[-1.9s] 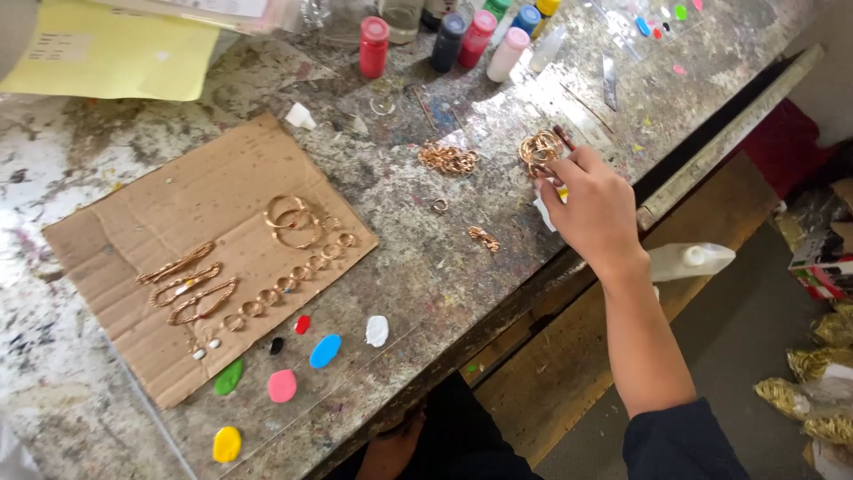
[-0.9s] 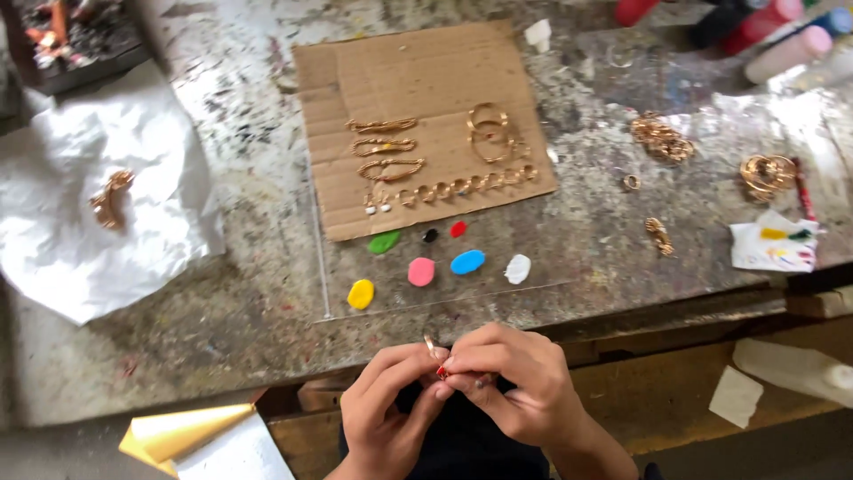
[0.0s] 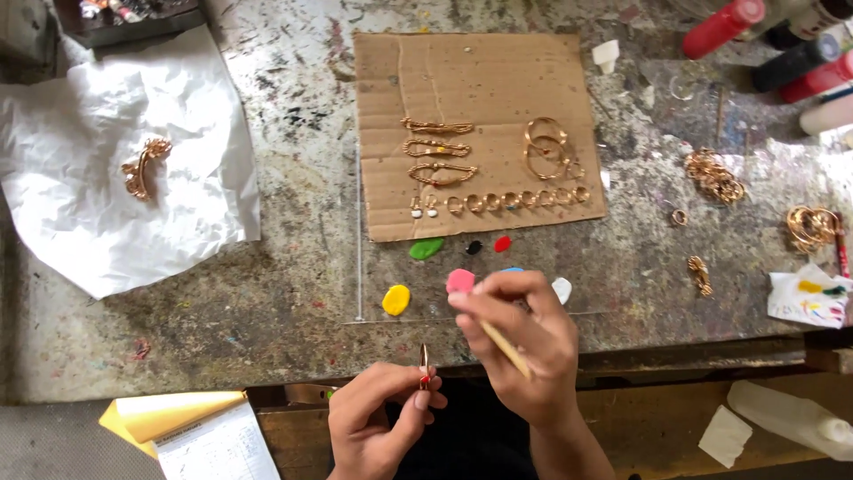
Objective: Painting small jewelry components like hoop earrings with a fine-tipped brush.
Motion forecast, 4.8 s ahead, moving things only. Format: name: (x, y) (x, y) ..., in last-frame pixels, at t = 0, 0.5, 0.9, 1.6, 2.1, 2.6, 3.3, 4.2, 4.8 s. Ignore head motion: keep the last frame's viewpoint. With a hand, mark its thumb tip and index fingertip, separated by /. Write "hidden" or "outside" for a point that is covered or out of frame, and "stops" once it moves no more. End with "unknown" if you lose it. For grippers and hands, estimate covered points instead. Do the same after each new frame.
gold hoop with red ornament: (424, 365) (410, 353) stops
fine-tipped wooden brush: (498, 340) (471, 284) (469, 285) (516, 377) (514, 380) (511, 380) (509, 382) stops
left hand: (428, 392)/(432, 376) (416, 378)/(416, 363) (417, 378)/(415, 363) (427, 371)/(424, 357) stops
right hand: (466, 315)/(457, 299) (438, 272)/(444, 269) (437, 272)/(444, 269) (465, 368)/(472, 364) (465, 362)/(468, 365) (461, 359)/(467, 363) (460, 363)/(468, 367) stops

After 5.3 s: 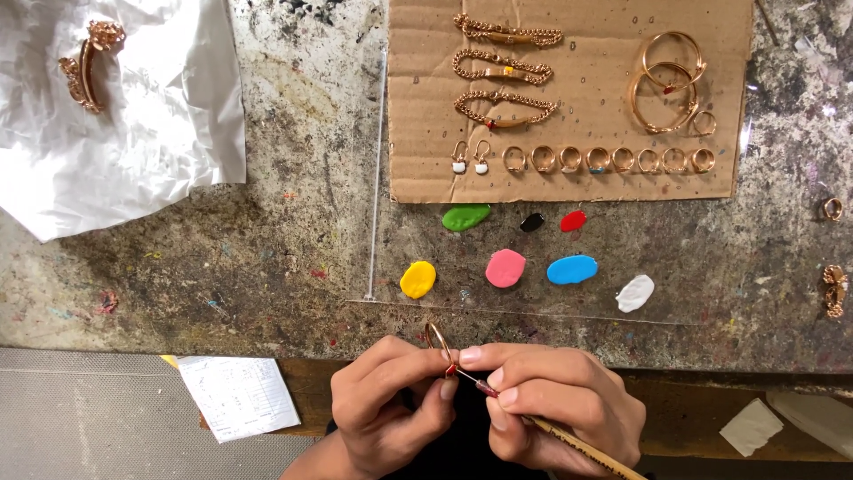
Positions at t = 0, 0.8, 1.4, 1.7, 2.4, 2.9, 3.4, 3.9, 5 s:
fine-tipped wooden brush: (558, 432) (703, 406) (597, 304) (557, 282) (582, 437) (569, 444) (565, 444) (563, 442) (582, 441)
right hand: (494, 398)/(509, 397) (629, 322)/(643, 331) (532, 265)/(547, 257) (499, 242)/(509, 245) (501, 411)/(504, 406) (495, 398)/(502, 399) (490, 400)/(500, 399) (489, 396)/(500, 399) (513, 407)/(521, 395)

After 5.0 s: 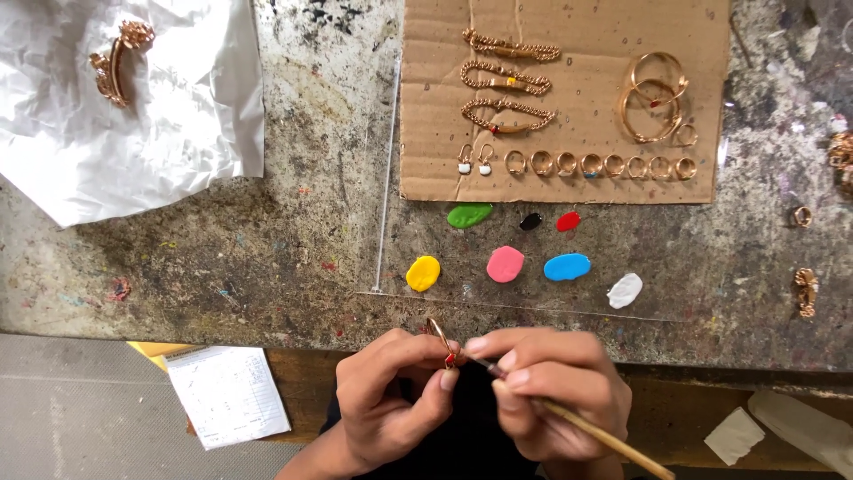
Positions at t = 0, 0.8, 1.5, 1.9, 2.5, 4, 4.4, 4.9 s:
gold hoop with red ornament: (440, 341) (431, 343) (440, 339) (440, 339) (440, 338) (449, 386) (440, 378) (424, 351)
fine-tipped wooden brush: (573, 419) (538, 268) (570, 407) (566, 407) (564, 409) outside outside (753, 403)
left hand: (452, 370)/(451, 350) (439, 374)/(443, 354) (450, 370)/(450, 352) (450, 370)/(449, 352) (451, 368)/(451, 350) (452, 424)/(458, 393) (451, 413)/(450, 394) (431, 382)/(427, 361)
right hand: (510, 389)/(517, 379) (480, 231)/(492, 233) (500, 380)/(507, 376) (501, 376)/(502, 373) (497, 382)/(501, 373) (564, 407)/(553, 426) (824, 476)/outside (709, 396)/(716, 420)

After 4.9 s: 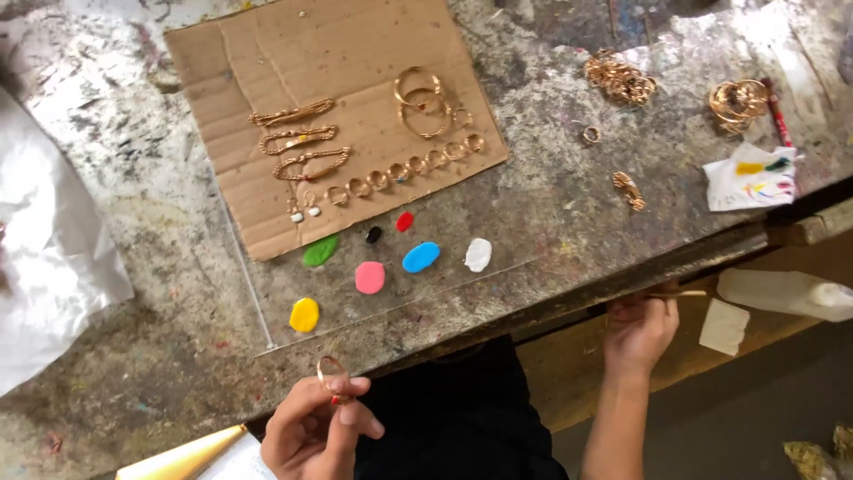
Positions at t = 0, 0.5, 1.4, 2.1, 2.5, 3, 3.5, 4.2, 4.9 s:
gold hoop with red ornament: (332, 379) (335, 375) (340, 416) (382, 443) (366, 438) (325, 382) (316, 374) (326, 367) (330, 367)
fine-tipped wooden brush: (670, 295) (620, 328) (426, 457) (420, 419) (414, 427) (394, 307) (348, 280) (418, 390) (412, 393)
left hand: (348, 402)/(337, 386) (351, 399)/(347, 395) (337, 443)/(348, 434) (382, 460)/(369, 436) (365, 466)/(371, 457) (333, 402)/(332, 398) (323, 397)/(323, 388) (341, 388)/(335, 382) (349, 381)/(339, 377)
right hand: (638, 305)/(650, 323) (621, 349)/(610, 339) (374, 431)/(394, 441) (398, 444)/(409, 443) (384, 430)/(399, 428) (354, 298)/(360, 296) (312, 274)/(319, 272) (359, 382)/(370, 385) (356, 383)/(363, 387)

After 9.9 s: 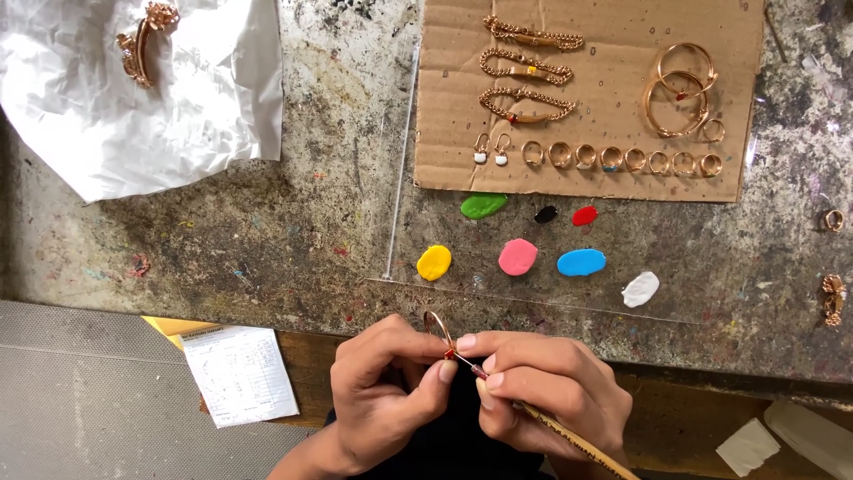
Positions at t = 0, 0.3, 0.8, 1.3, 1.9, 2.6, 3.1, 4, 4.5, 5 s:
gold hoop with red ornament: (439, 333) (438, 333) (438, 333) (438, 333) (438, 334) (442, 358) (451, 380) (455, 375) (436, 371) (444, 357)
fine-tipped wooden brush: (550, 423) (550, 421) (550, 418) (550, 421) (551, 422) (532, 429) (594, 469) (751, 422) (789, 411) (804, 476)
left hand: (453, 360)/(447, 351) (452, 360)/(446, 351) (453, 360)/(447, 351) (452, 361)/(448, 351) (452, 362)/(446, 353) (449, 385)/(447, 376) (459, 408)/(456, 401) (459, 405)/(455, 395) (438, 401)/(437, 389) (440, 391)/(437, 379)
right hand: (481, 378)/(492, 384) (482, 378)/(494, 382) (484, 376)/(495, 381) (481, 378)/(492, 384) (484, 376)/(493, 383) (492, 370)/(463, 394) (538, 404)/(517, 420) (806, 437)/(851, 412) (772, 384)/(768, 395) (760, 426)/(776, 401)

